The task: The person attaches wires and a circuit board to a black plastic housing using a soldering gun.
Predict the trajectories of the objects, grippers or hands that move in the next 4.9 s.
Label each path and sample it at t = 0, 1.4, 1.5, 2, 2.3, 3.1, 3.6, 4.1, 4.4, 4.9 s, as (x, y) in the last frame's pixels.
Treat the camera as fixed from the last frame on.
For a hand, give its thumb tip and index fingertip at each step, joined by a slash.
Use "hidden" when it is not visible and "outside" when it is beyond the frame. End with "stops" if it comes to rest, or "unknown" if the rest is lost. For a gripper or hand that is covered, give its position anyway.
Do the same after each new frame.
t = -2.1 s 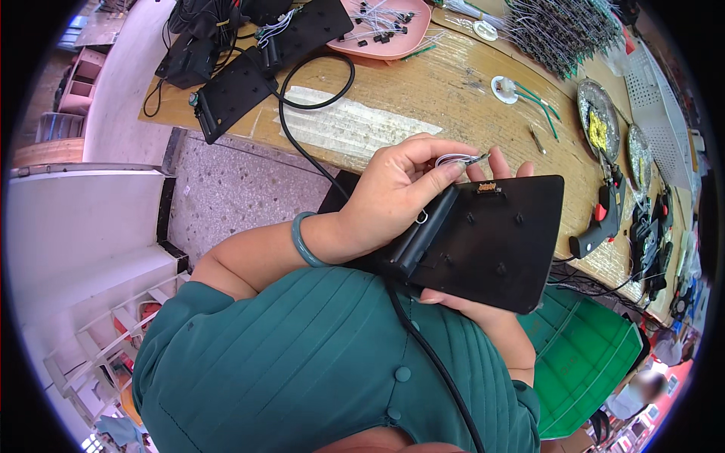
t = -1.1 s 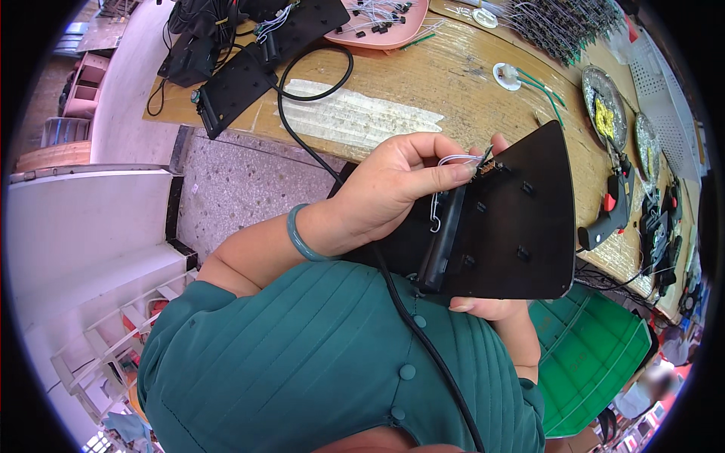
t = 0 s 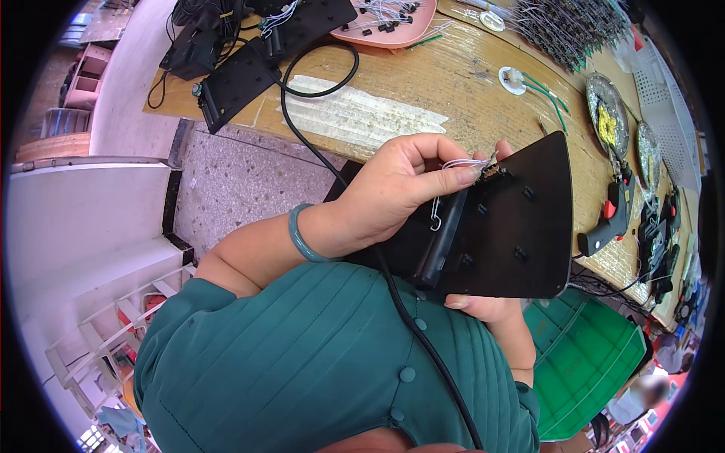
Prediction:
black plastic housing plate: (498, 228) (525, 224) (525, 217) (469, 165) stops
small green circuit board with white wires: (487, 162) (493, 167) (488, 157) (449, 108) (454, 108) (466, 109) (466, 109) (465, 109) (469, 108) (459, 109)
black soldering gun with red trigger: (615, 212) (615, 212) (615, 212) (616, 206) (641, 225) (555, 181) (555, 180) (554, 179) (583, 187) (601, 210)
left hand: (470, 173)/(474, 170) (476, 180)/(477, 178) (475, 167)/(478, 161) (438, 118)/(437, 112) (437, 117)/(437, 110) (444, 122)/(444, 114) (445, 121)/(445, 113) (444, 122)/(443, 113) (447, 122)/(448, 112) (444, 120)/(440, 114)
right hand: (446, 310)/(510, 155) (503, 300)/(516, 160) (521, 285)/(519, 164) (600, 212)/(619, 233) (621, 226)/(632, 234) (523, 219)/(553, 197) (524, 220)/(554, 195) (523, 219)/(555, 195) (544, 220)/(570, 200) (564, 243)/(593, 218)

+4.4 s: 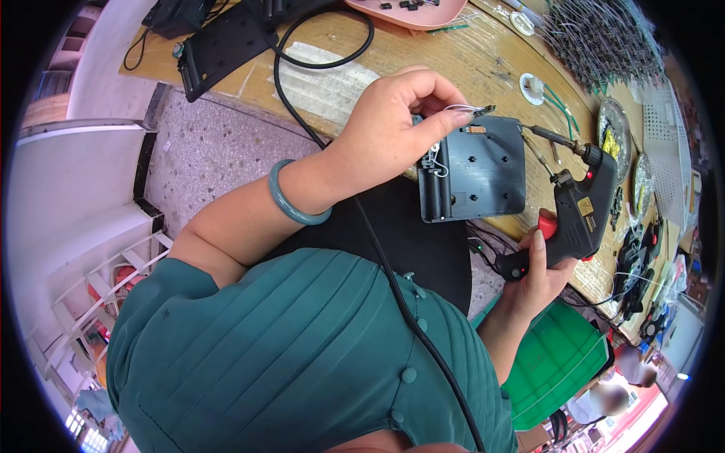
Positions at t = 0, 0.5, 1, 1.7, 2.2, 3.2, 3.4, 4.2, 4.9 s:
black plastic housing plate: (475, 171) (475, 171) (475, 171) (475, 171) (475, 171) (475, 171) (475, 171) (502, 163) (518, 177)
small green circuit board with white wires: (484, 110) (473, 108) (480, 110) (481, 111) (478, 109) (459, 106) (459, 105) (464, 111) (479, 125)
black soldering gun with red trigger: (583, 213) (593, 236) (548, 205) (553, 208) (582, 229) (613, 239) stops
left hand: (458, 119)/(459, 109) (454, 118)/(451, 110) (456, 119)/(455, 110) (457, 119)/(456, 110) (458, 118)/(454, 110) (440, 112)/(451, 108) (439, 113)/(451, 109) (450, 125)/(456, 113) (465, 134)/(468, 130)
right hand: (536, 233)/(563, 216) (551, 256)/(581, 236) (508, 241)/(539, 212) (511, 241)/(543, 212) (538, 248)/(563, 220) (604, 252)/(592, 248) (582, 267)/(576, 257) (430, 268)/(486, 163) (487, 303)/(469, 173)

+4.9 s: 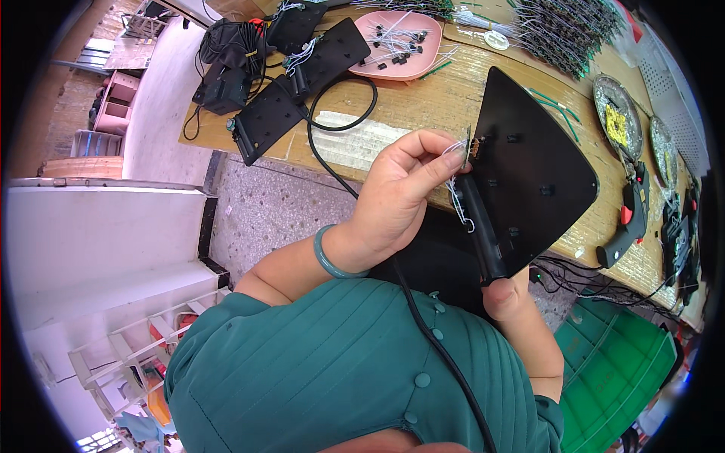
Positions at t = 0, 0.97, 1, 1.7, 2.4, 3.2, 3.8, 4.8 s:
black plastic housing plate: (521, 181) (520, 184) (520, 184) (518, 182) (522, 180) (525, 179) (527, 181) (459, 175)
small green circuit board with white wires: (468, 144) (473, 150) (473, 151) (475, 150) (475, 147) (479, 149) (478, 149) (450, 144)
left hand: (457, 154)/(461, 151) (462, 161)/(462, 155) (462, 160)/(462, 155) (465, 161)/(465, 156) (466, 161)/(468, 140) (469, 165)/(470, 141) (469, 165)/(469, 143) (449, 158)/(449, 137)
right hand: (497, 294)/(480, 191) (480, 309)/(493, 172) (478, 310)/(494, 171) (465, 313)/(499, 170) (479, 300)/(494, 181) (475, 292)/(499, 182) (473, 303)/(487, 187) (438, 304)/(487, 167)

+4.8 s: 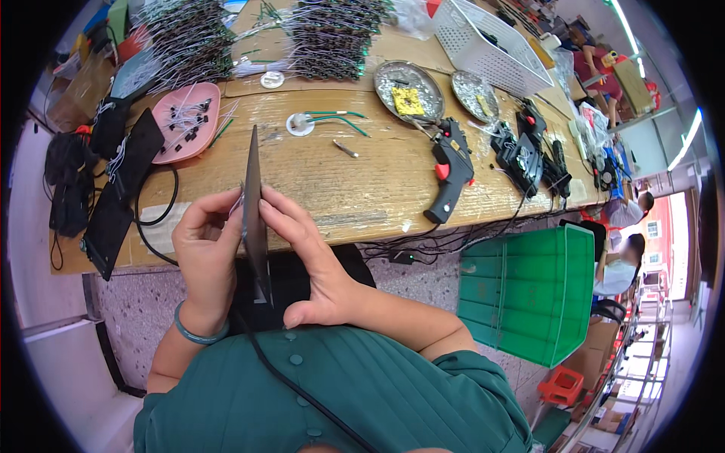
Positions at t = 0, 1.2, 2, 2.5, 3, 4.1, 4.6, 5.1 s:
black plastic housing plate: (255, 221) hidden (321, 222) (322, 222) (323, 222) (334, 219) (345, 216) (345, 220)
small green circuit board with white wires: (241, 198) (282, 191) (284, 191) (285, 190) (283, 193) stops
left hand: (244, 211)/(239, 192) (278, 212)/(280, 179) unknown

